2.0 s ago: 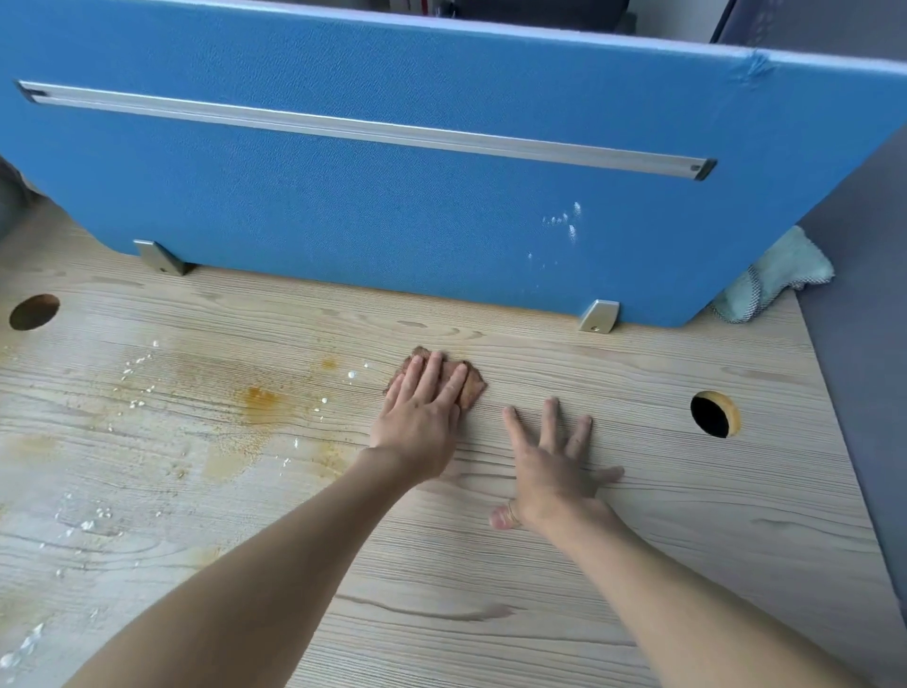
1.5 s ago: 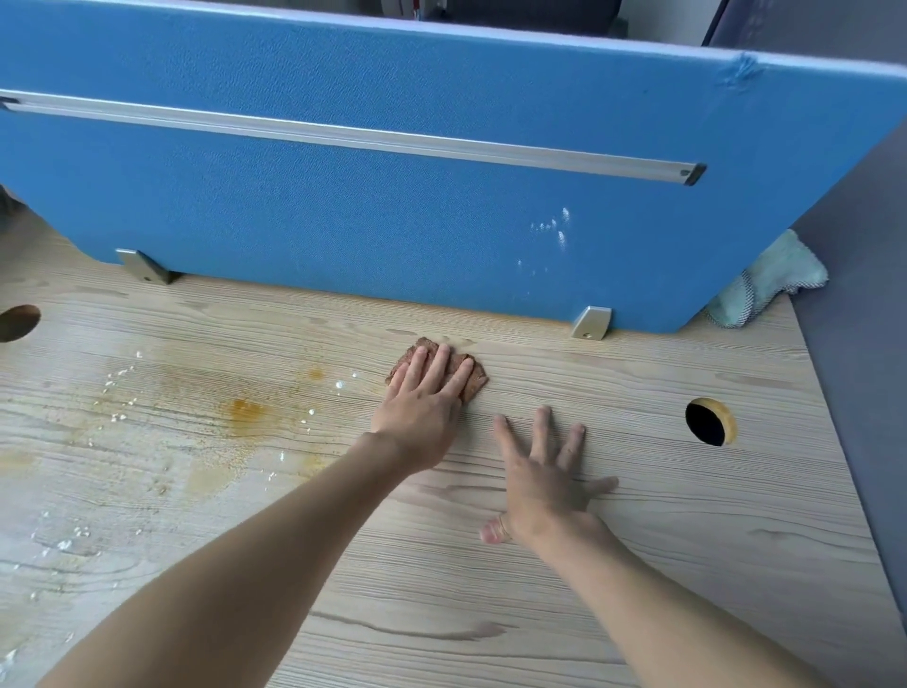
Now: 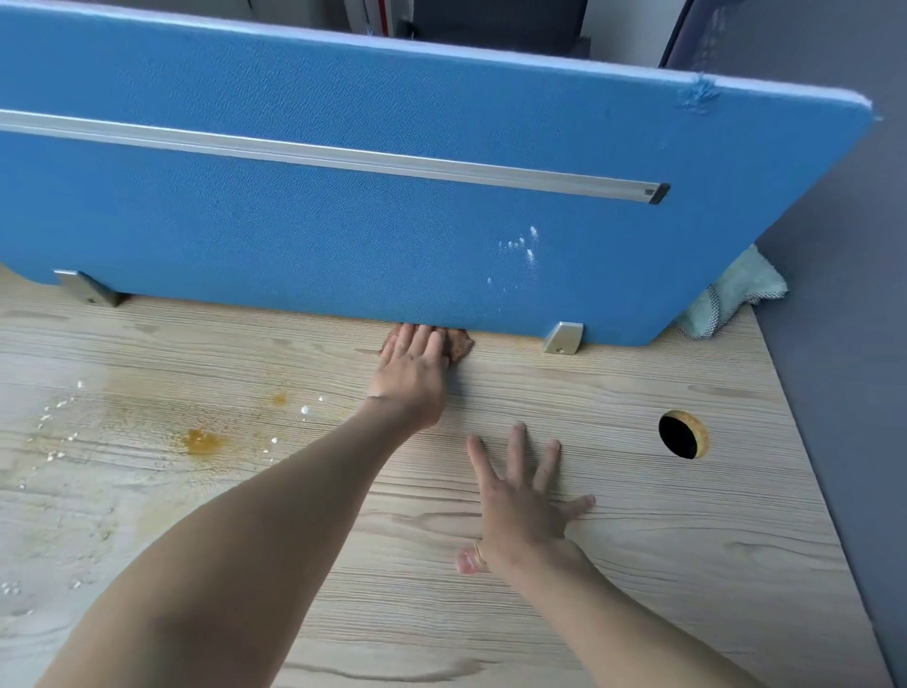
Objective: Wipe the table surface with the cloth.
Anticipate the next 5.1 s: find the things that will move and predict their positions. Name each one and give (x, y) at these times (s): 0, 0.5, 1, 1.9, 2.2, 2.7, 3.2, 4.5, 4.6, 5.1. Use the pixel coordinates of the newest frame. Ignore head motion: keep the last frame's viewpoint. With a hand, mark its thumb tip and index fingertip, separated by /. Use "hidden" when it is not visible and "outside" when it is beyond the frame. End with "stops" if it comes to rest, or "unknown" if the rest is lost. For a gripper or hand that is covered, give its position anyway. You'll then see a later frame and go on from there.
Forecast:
brown cloth: (432, 343) (368, 352) (359, 376) (328, 408) (311, 430) (309, 450) (305, 507) (255, 584) (245, 574) (242, 598)
left hand: (439, 356)/(436, 329) (372, 379)/(369, 330) (362, 398)/(362, 354) (334, 440)/(331, 386) (303, 464)/(316, 399) (305, 494)/(312, 423) (299, 563)/(311, 479) (247, 642)/(257, 545) (244, 626)/(251, 532) (232, 666)/(244, 559)
right hand: (457, 562)/(473, 431) (438, 554)/(471, 430) (428, 544)/(449, 423) (432, 545)/(449, 423) (390, 609)/(400, 466) (394, 617)/(390, 474) (392, 613)/(391, 470) outside/(326, 595) outside/(324, 593) outside/(325, 593)

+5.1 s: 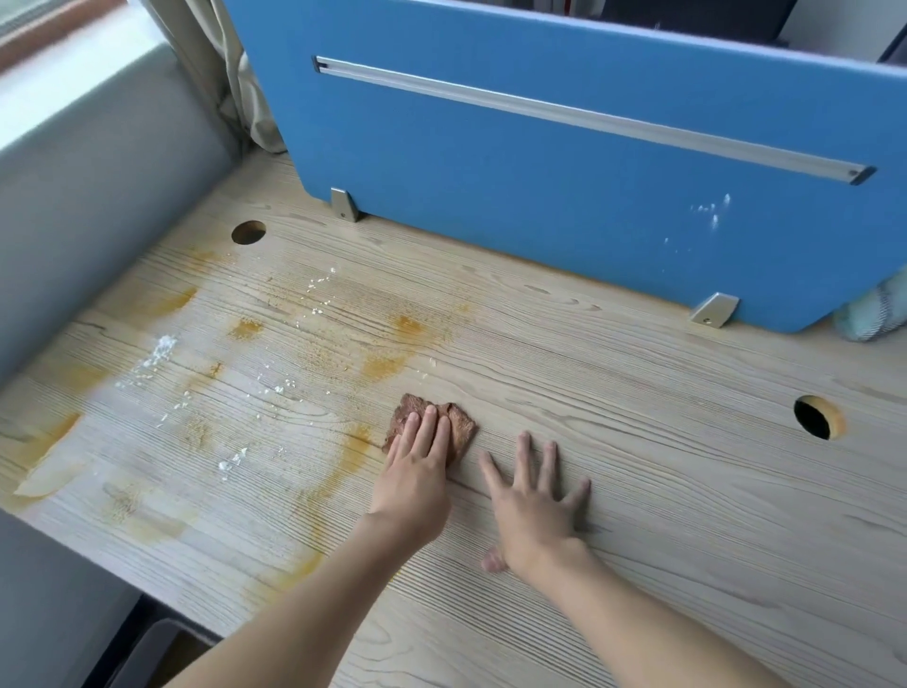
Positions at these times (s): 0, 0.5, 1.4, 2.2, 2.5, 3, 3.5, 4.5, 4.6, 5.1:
brown cloth: (435, 427) (436, 468) (403, 507) (383, 543) (379, 546) (368, 575) (325, 591) (377, 461) (398, 477) (410, 414)
left hand: (423, 468)/(440, 403) (429, 509)/(440, 441) (387, 554)/(408, 477) (387, 590)/(391, 516) (384, 595)/(386, 516) (365, 626)/(371, 541) (334, 645)/(333, 553) (394, 503)/(394, 436) (407, 522)/(411, 454) (407, 458)/(426, 393)
right hand: (486, 560)/(486, 446) (474, 603)/(472, 483) (466, 632)/(461, 506) (442, 654)/(449, 527) (444, 653)/(448, 523) (438, 657)/(445, 523) (435, 659)/(444, 528) (453, 552)/(474, 447) (458, 551)/(479, 445) (496, 491)/(515, 401)

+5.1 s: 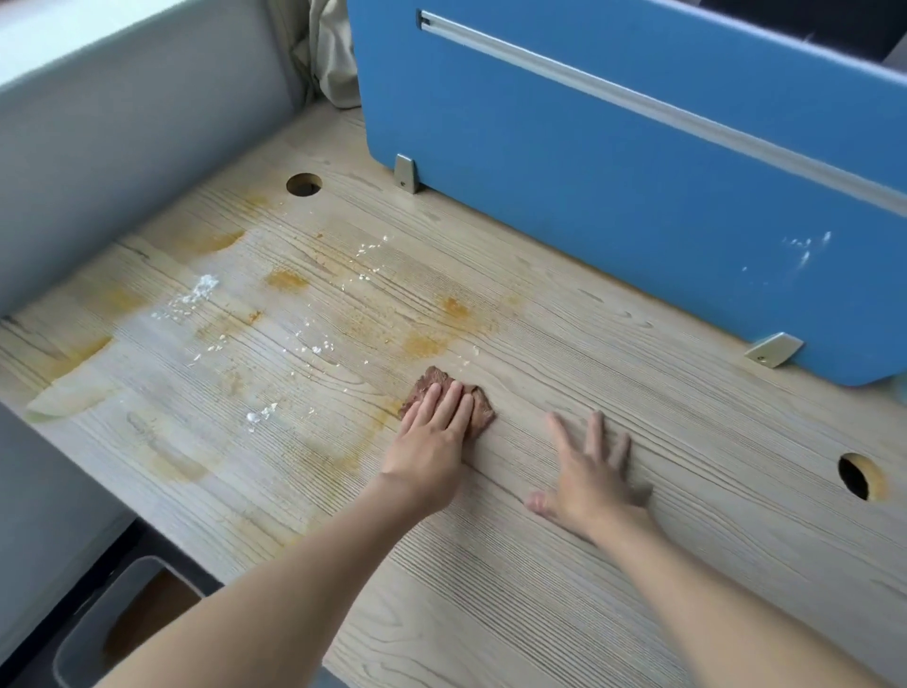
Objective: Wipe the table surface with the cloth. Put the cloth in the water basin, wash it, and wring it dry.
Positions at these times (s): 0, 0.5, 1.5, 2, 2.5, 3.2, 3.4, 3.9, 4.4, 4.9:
brown cloth: (449, 400) (512, 363) (292, 561) outside outside (166, 620) (164, 619) (159, 615) (154, 620) (151, 623)
left hand: (439, 443)/(469, 381) (512, 392)/(529, 349) (251, 546)/(298, 526) outside outside/(55, 687) (183, 633)/(163, 631) (177, 622)/(166, 621) (155, 617)/(160, 615) (131, 647)/(121, 643) (118, 643)/(123, 641)
right hand: (524, 493)/(557, 406) (523, 494)/(550, 406) (312, 557)/(317, 526) outside (87, 676)/(89, 672) (179, 613)/(176, 607) (150, 629)/(162, 616) (134, 613)/(144, 614) (166, 593)/(164, 596) (162, 600)/(161, 602)

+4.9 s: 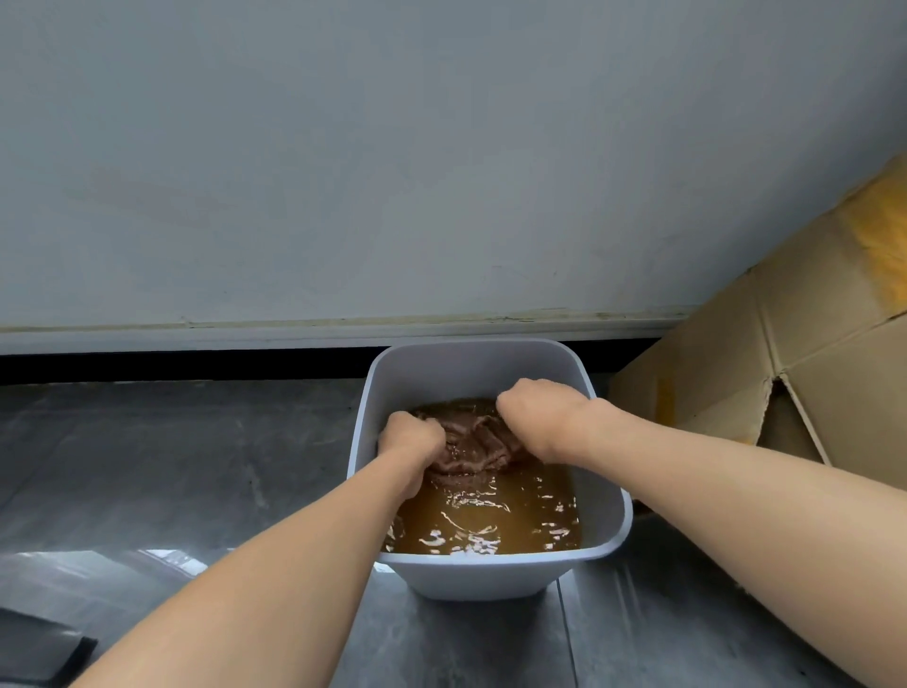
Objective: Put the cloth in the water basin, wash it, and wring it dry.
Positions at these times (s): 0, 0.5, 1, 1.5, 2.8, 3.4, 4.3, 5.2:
brown cloth: (473, 443) (463, 455) (458, 465) (453, 476) (450, 475) (460, 471) (474, 466) (485, 508)
left hand: (423, 422)/(419, 432) (438, 435)/(443, 418) (452, 481)/(443, 479) (451, 424)/(471, 450) (464, 440)/(471, 446) (460, 480)/(434, 434) (465, 442)/(470, 453) (461, 484)/(460, 482)
right hand: (531, 421)/(520, 427) (474, 480)/(480, 439) (484, 476)/(485, 481) (453, 410)/(449, 433) (457, 415)/(454, 440) (497, 478)/(500, 439) (489, 422)/(504, 413) (491, 466)/(497, 468)

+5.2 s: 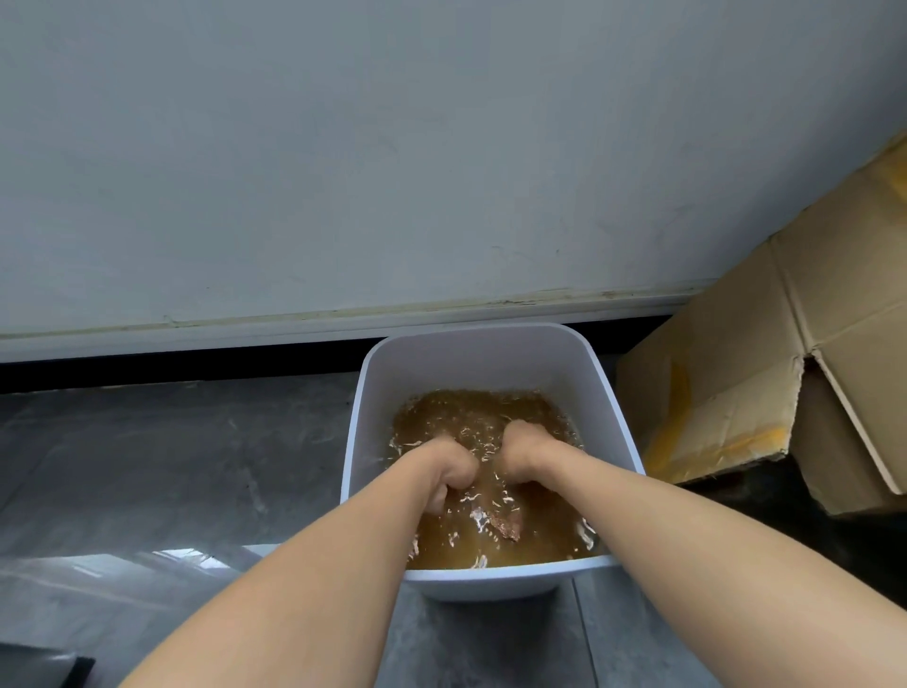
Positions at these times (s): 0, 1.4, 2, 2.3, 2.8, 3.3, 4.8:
brown cloth: (493, 504) (477, 467) (487, 453) (481, 461) (471, 474) hidden (475, 480)
left hand: (466, 480)/(466, 477) (472, 453)/(484, 460) (470, 443)/(484, 450) (456, 468)/(451, 463) (476, 445)/(482, 452) (464, 455)/(439, 437) (462, 452)/(472, 463)
right hand: (497, 460)/(504, 461) (478, 465)/(482, 457) (514, 418)/(516, 415) (509, 480)/(508, 448) (486, 410)/(492, 415) (507, 469)/(493, 408) (478, 423)/(475, 433)

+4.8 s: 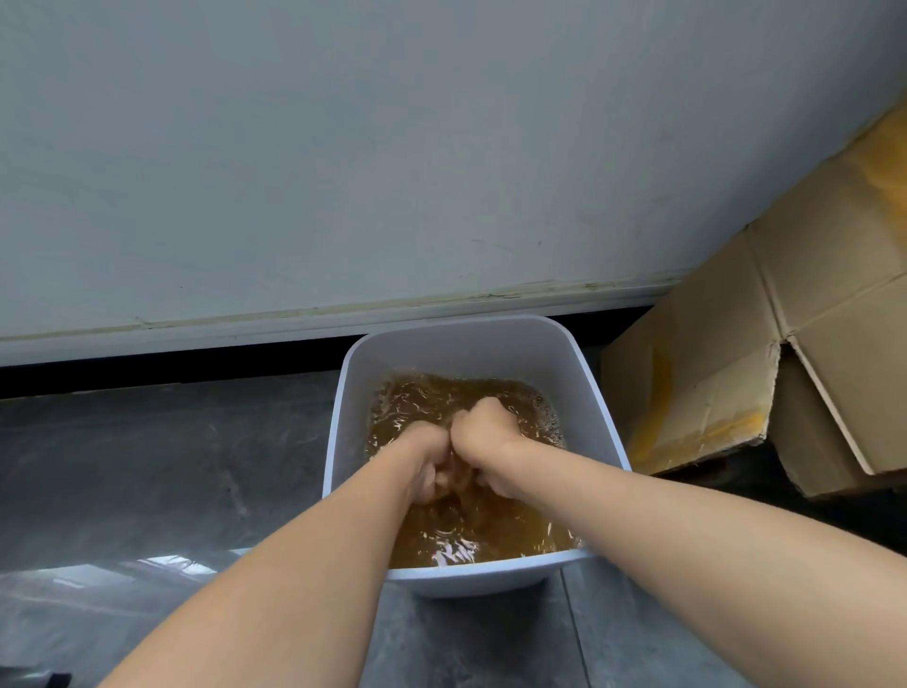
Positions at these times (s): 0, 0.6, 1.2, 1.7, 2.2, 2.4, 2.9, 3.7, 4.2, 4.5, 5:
brown cloth: (461, 475) (476, 456) (477, 467) (463, 464) (468, 446) (466, 442) (438, 470) (454, 454) (465, 444) (468, 449) hidden
left hand: (448, 448)/(458, 458) (475, 430)/(487, 417) (455, 466)/(437, 411) (458, 422)/(468, 455) (471, 416)/(477, 429) (456, 434)/(416, 420) (448, 418)/(460, 428) (458, 448)/(460, 459) (458, 438)/(469, 436) (457, 439)/(444, 418) (434, 489)/(435, 479)
right hand: (463, 417)/(460, 428) (495, 426)/(483, 425) (500, 464)/(469, 407) (469, 399)/(457, 437) (483, 408)/(489, 395) (492, 462)/(481, 419) (445, 402)/(443, 422) (475, 461)/(471, 450) (487, 394)/(487, 404) (505, 447)/(495, 380) (511, 477)/(504, 468)

